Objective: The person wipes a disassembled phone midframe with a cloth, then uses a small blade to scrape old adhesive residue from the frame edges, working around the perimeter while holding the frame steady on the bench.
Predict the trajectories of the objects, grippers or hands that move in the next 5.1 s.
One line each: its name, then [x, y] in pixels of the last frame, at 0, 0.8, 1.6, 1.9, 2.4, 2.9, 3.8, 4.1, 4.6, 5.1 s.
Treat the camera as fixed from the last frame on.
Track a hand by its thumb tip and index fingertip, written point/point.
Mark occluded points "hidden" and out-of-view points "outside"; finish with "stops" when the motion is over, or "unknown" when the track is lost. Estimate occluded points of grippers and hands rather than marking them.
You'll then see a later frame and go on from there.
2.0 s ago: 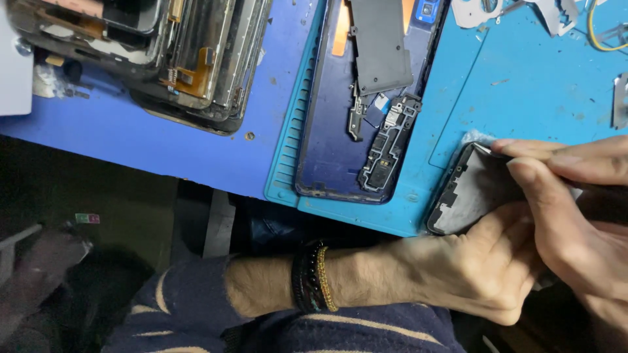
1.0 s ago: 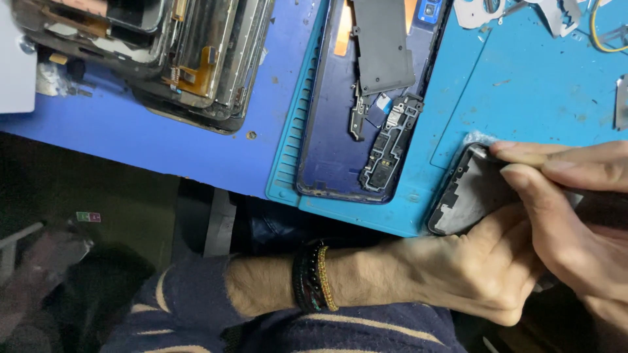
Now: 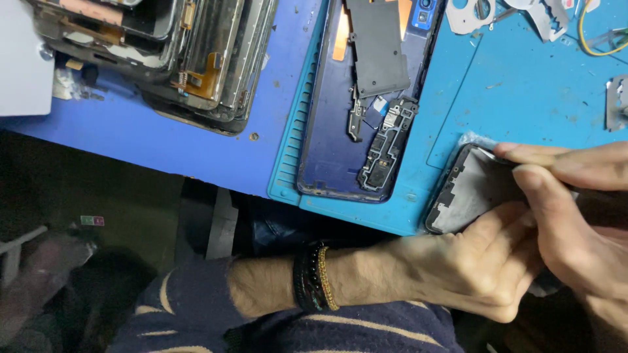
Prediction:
black and silver phone midframe: [481, 198] [479, 193] [518, 204] [535, 208] [548, 234] [545, 290] [543, 257] [540, 259] [536, 262] [531, 263]
black tweezers with metal tips: [564, 180] [565, 168] outside outside outside outside outside outside [623, 238] outside
clear bubble wrap sleeve: [486, 198] [486, 198] [486, 198] [486, 198] [478, 196] [470, 278] [492, 275] stops
left hand: [506, 264]/[523, 218] [507, 260]/[508, 224] [541, 263]/[576, 225] [534, 312]/outside [573, 249]/outside outside [532, 273]/[567, 246] [529, 271]/[559, 251] [520, 275]/[555, 252] [521, 275]/[548, 256]
right hand: [534, 166]/[538, 164] [533, 157]/[541, 158] [623, 160]/outside outside outside outside [600, 222]/[626, 226] [596, 223]/[597, 230] [580, 213]/[585, 229] [602, 214]/[614, 233]

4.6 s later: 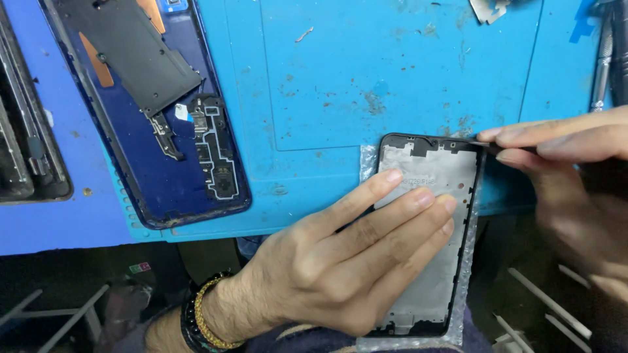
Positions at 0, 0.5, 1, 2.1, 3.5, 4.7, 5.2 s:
black tweezers with metal tips: [567, 155] [562, 157] [558, 155] [564, 165] [570, 187] [586, 179] [606, 174]
left hand: [409, 255]/[442, 218] [412, 254]/[438, 223] [412, 254]/[437, 229] [411, 258]/[439, 231] [414, 260]/[437, 233] [414, 261]/[440, 236] [419, 262]/[439, 239]
right hand: [515, 139]/[522, 157] [523, 140]/[543, 158] [499, 140]/[535, 146] [520, 149]/[549, 162] [510, 169]/[552, 176] [510, 154]/[559, 152] [555, 172]/[555, 140]

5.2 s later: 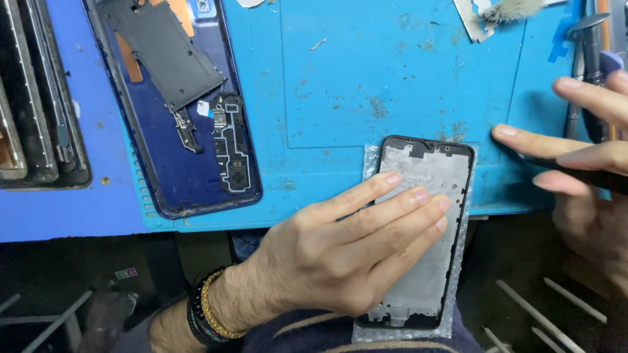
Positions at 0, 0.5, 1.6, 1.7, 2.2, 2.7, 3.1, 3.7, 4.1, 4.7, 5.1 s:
black and silver phone midframe: [419, 232] [428, 233] [427, 240] [426, 241] [423, 239] [423, 236] [423, 238] [425, 242] [425, 242] [428, 245] [426, 247]
black tweezers with metal tips: [587, 176] [593, 163] [556, 165] [557, 162] [555, 162] [557, 155] [556, 125] [560, 123] [573, 160] [555, 229] [550, 225]
left hand: [420, 246]/[439, 226] [421, 247]/[449, 221] [420, 266]/[442, 221] [420, 265]/[440, 223] [418, 277]/[433, 222] [420, 280]/[436, 217] [424, 280]/[438, 216] [421, 272]/[438, 221] [429, 270]/[445, 225] [425, 268]/[446, 226] [424, 266]/[446, 228]
right hand: [542, 174]/[542, 146] [557, 154]/[589, 131] [504, 154]/[537, 159] [505, 150]/[538, 155] [501, 145]/[523, 146] [514, 139]/[516, 151] [504, 127]/[517, 117] [503, 125]/[520, 115] [529, 150]/[541, 153] [506, 175]/[519, 202] [502, 174]/[509, 187]

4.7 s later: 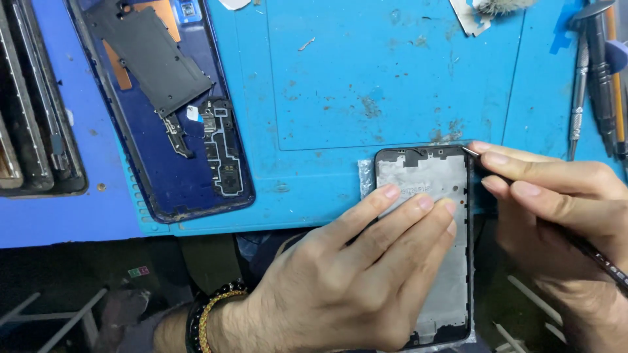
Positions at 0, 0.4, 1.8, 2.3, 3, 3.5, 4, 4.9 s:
black tweezers with metal tips: [556, 222] [552, 218] [549, 218] [554, 208] [550, 219] [548, 228] [545, 229] [548, 223]
right hand: [504, 167]/[518, 195] [500, 166]/[508, 180] [499, 162]/[499, 180] [502, 162]/[499, 183] [489, 169]/[502, 183] [496, 174]/[518, 185] [488, 172]/[523, 187] [495, 171]/[503, 188]

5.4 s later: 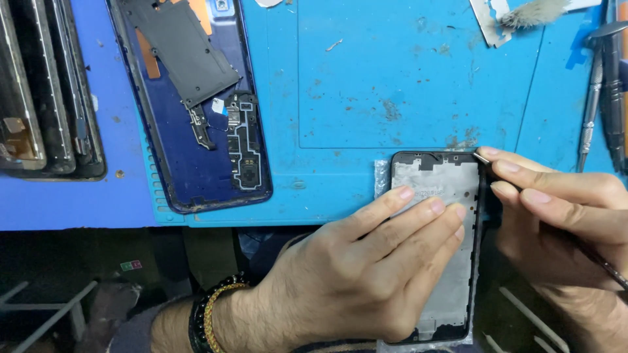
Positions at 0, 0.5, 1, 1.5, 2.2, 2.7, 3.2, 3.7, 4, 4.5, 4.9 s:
black tweezers with metal tips: [560, 228] [565, 218] [564, 224] [565, 219] [561, 227] [573, 218] [591, 224] [609, 158] [605, 160] [577, 162] [570, 132]
right hand: [513, 171]/[504, 186] [516, 170]/[515, 186] [515, 169]/[506, 186] [513, 170]/[508, 181] [511, 174]/[504, 169] [521, 170]/[524, 185] [536, 184]/[559, 184] [604, 150]/[583, 141] [557, 152]/[596, 128] [529, 150]/[548, 152] [509, 140]/[530, 136]

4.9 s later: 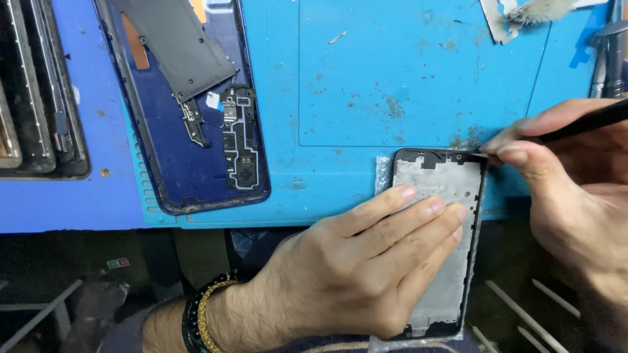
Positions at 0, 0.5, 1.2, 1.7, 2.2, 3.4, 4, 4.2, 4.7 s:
black tweezers with metal tips: [569, 128] [565, 113] [576, 156] [566, 143] [575, 168] [565, 196] [565, 198] [563, 199] [568, 214]
left hand: [426, 260]/[449, 231] [428, 263]/[452, 233] [431, 265]/[450, 230] [430, 263]/[449, 225] [433, 263]/[450, 225] [431, 273]/[448, 228] [428, 270]/[448, 228] stops
right hand: [507, 136]/[528, 132] [504, 131]/[523, 119] [528, 152]/[549, 157] [513, 142]/[533, 147] [525, 156]/[546, 163] [512, 175]/[535, 184] [515, 179]/[539, 189] [512, 176]/[533, 187] [520, 186]/[531, 199]

